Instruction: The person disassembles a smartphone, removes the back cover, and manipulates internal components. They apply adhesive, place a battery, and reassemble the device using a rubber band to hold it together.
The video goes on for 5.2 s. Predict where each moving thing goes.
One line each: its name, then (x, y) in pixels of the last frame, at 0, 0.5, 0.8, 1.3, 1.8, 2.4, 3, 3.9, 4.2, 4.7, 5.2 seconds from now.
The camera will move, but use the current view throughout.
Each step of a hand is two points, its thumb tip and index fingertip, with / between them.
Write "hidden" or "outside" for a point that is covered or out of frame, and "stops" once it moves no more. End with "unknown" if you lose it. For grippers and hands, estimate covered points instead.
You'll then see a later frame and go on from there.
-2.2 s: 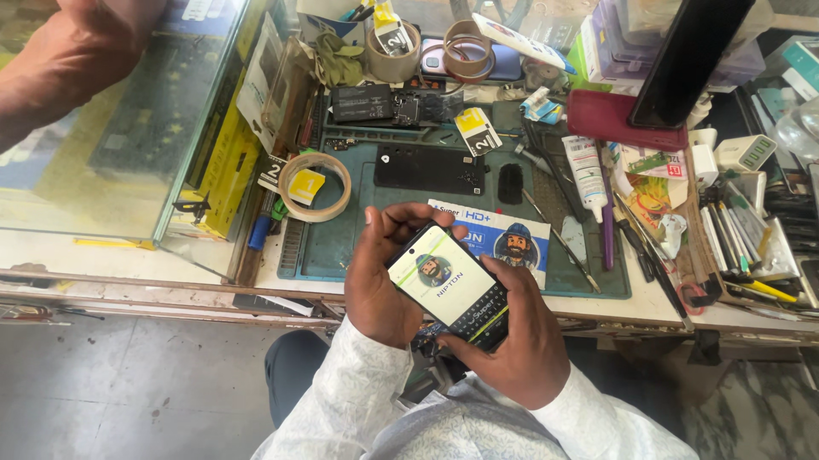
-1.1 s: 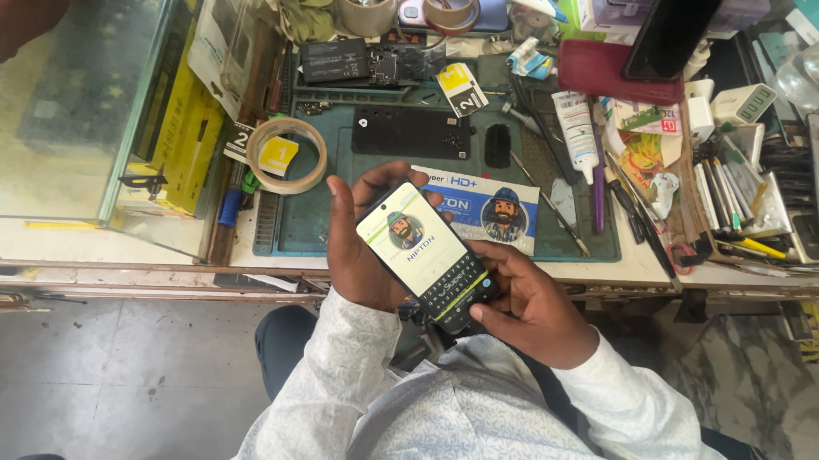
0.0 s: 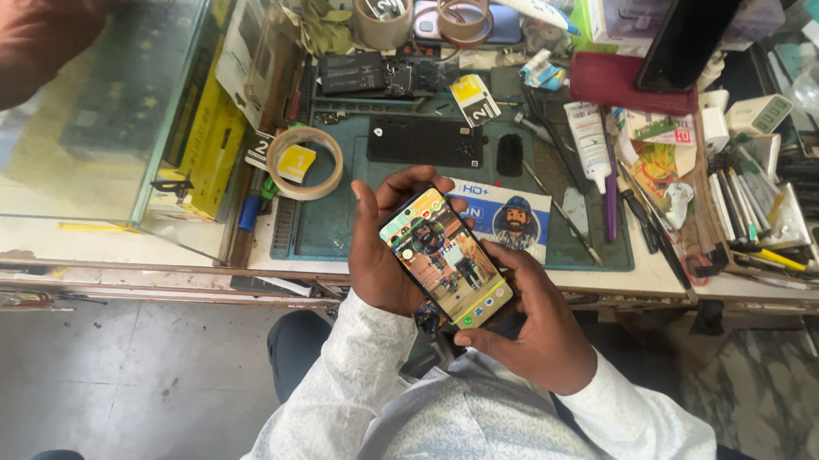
smartphone with green rubber bands: (447, 259) (465, 270) (464, 273) (463, 284) (493, 262) (505, 261) (485, 329) (489, 213) (498, 216) (489, 210) (481, 210)
left hand: (349, 187)/(427, 177) (380, 206)/(434, 197) (389, 213)/(428, 209) (396, 236)/(416, 201) (453, 245)/(442, 197) (457, 231)/(468, 205) (440, 273)/(456, 254) (463, 263)/(445, 162) (469, 261)/(473, 174) (468, 256)/(456, 169) (471, 250)/(430, 171)
right hand: (461, 340)/(487, 245) (445, 337)/(498, 240) (449, 326)/(493, 242) (472, 326)/(462, 278) (503, 294)/(502, 253) (531, 290)/(518, 267) (543, 357)/(465, 299) (510, 262)/(524, 195) (584, 235)/(587, 213) (587, 181)/(591, 177) (558, 136)/(563, 126)

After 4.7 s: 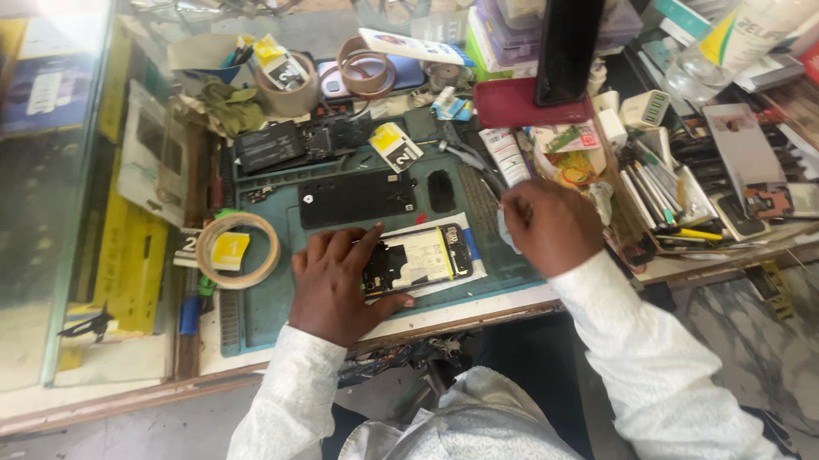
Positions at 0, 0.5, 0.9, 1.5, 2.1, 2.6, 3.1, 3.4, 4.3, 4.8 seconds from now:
grey precision screwdriver: (465, 156) (455, 154) (479, 114) (432, 165) (434, 166) (429, 168) (405, 173) (405, 167) (413, 163) (414, 165)
left hand: (409, 308)/(376, 226) (408, 305)/(349, 236) (356, 265)/(328, 233) (333, 259)/(332, 259) (335, 262)/(334, 261) (332, 264)/(330, 263) (334, 267)/(329, 260) (347, 251)/(336, 235) (385, 211)/(381, 197) (384, 211)/(381, 198)
right hand: (503, 206)/(506, 201) (469, 165)/(470, 155) (471, 123)/(474, 104) (426, 175)/(435, 130) (427, 178)/(435, 133) (422, 180)/(429, 135) (401, 183)/(405, 133) (400, 176)/(407, 119) (408, 174)/(419, 120) (409, 174)/(420, 122)

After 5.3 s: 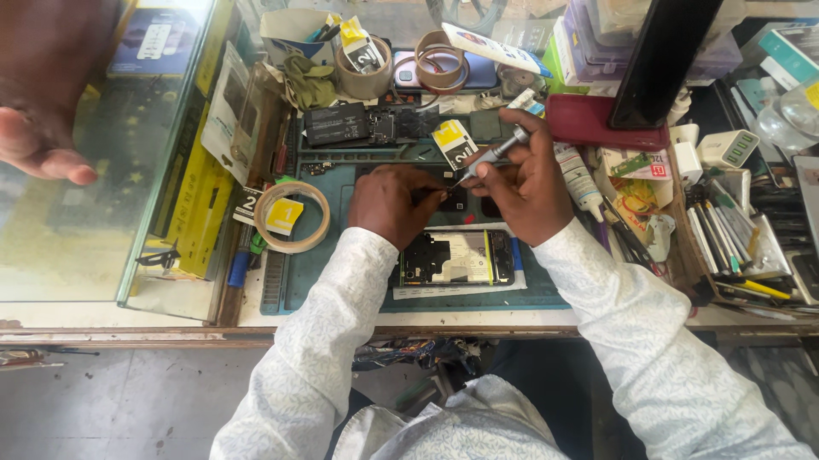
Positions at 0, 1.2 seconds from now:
grey precision screwdriver: (490, 157) (500, 197)
left hand: (440, 196)/(440, 187) (446, 244)/(445, 231)
right hand: (482, 167)/(505, 116) (493, 199)/(521, 146)

